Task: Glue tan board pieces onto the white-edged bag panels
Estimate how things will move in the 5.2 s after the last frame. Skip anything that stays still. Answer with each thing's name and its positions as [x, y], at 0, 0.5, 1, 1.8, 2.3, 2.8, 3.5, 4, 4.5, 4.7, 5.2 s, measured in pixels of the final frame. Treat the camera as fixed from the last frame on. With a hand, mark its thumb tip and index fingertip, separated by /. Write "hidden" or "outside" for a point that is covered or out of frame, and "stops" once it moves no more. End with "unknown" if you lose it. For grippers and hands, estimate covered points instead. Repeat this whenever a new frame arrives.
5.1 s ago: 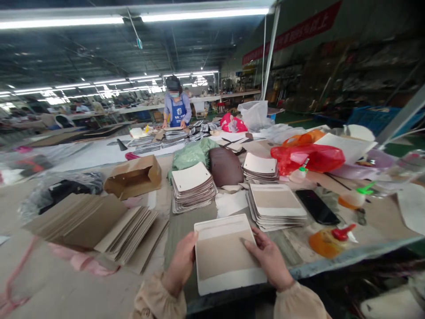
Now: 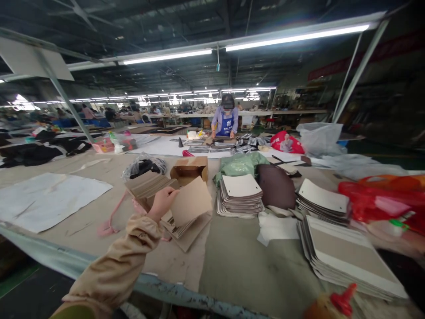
tan board piece: [191, 201] [173, 191] [220, 202] [248, 280] [244, 274] stops
glue bottle with red nozzle: hidden hidden [334, 318] [297, 309] [252, 278] [246, 274] [295, 294] [280, 296] [260, 289] [263, 302] [315, 310]
left hand: [177, 190]/[176, 195] [169, 195]/[169, 198] [200, 201]/[200, 203] [230, 303]/[234, 290] [224, 293]/[230, 287] [225, 294]/[230, 286] [223, 293]/[231, 286] [219, 284]/[225, 281] stops

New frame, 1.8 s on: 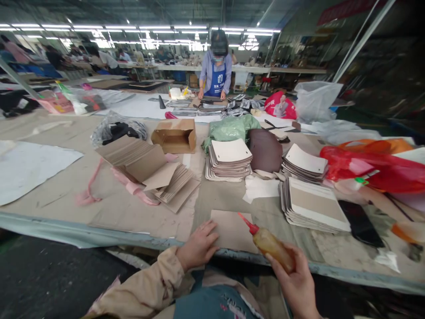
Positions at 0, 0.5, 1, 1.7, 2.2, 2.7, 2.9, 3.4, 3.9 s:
glue bottle with red nozzle: [271, 247] [236, 230] [231, 227] [270, 238] [258, 241] [242, 237] [244, 246] [284, 247] [292, 262]
left hand: [216, 248]/[220, 239] [211, 242]/[217, 237] [212, 242]/[217, 237] [211, 242]/[217, 236] [207, 236]/[213, 233] stops
right hand: [272, 255]/[283, 245] [244, 240]/[238, 229] [240, 239]/[231, 227] [273, 244]/[273, 235] [259, 246]/[268, 237] [245, 241]/[246, 232] [247, 250]/[246, 240] [284, 252]/[290, 242] [295, 268]/[296, 256]

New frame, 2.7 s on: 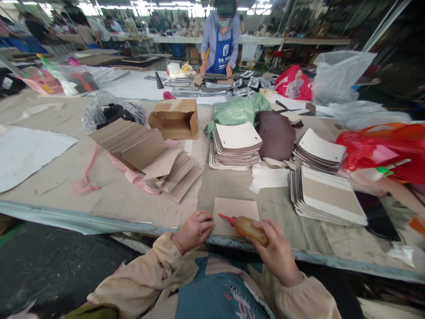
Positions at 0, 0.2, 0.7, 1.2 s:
glue bottle with red nozzle: [250, 229] [251, 239] [295, 241] [303, 256]
right hand: [253, 234]/[254, 225] [255, 244]/[254, 233] [295, 246]/[301, 236] [306, 263]/[308, 251]

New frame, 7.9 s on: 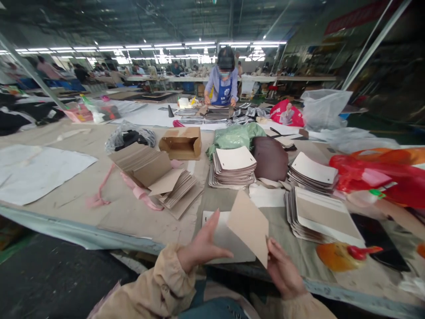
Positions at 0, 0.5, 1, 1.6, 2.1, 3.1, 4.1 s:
tan board piece: [250, 225] [236, 235] [230, 233] stops
left hand: [229, 256]/[223, 218] [205, 234]/[207, 225] [207, 225]/[206, 232] stops
right hand: [268, 242]/[265, 240] [262, 234]/[263, 233] [253, 233]/[254, 234] [248, 232]/[249, 233] [248, 232]/[250, 235] [247, 232]/[250, 234] [247, 231]/[253, 234]

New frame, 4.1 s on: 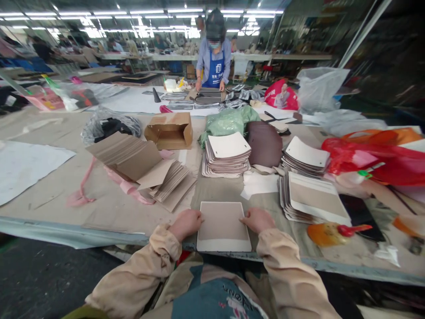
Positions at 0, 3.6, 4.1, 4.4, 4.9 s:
tan board piece: [222, 222] hidden hidden hidden [359, 172]
white bag panel: [223, 228] hidden hidden hidden [358, 181]
open cardboard box: [169, 130] [166, 122] [168, 117] [158, 67] [212, 201]
left hand: [203, 219]/[199, 223] [157, 118]/[163, 123] [166, 98]/[169, 100] [156, 76]/[154, 69] [217, 185]/[210, 181]

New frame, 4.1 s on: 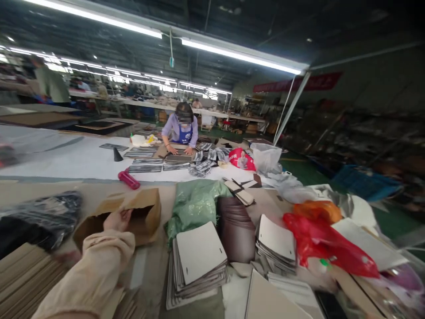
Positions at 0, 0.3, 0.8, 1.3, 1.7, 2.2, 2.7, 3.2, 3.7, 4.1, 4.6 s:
open cardboard box: [123, 220] [109, 196] outside outside outside outside outside outside stops
left hand: [123, 196]/[127, 196] [104, 207]/[102, 204] outside outside outside outside outside outside outside outside outside

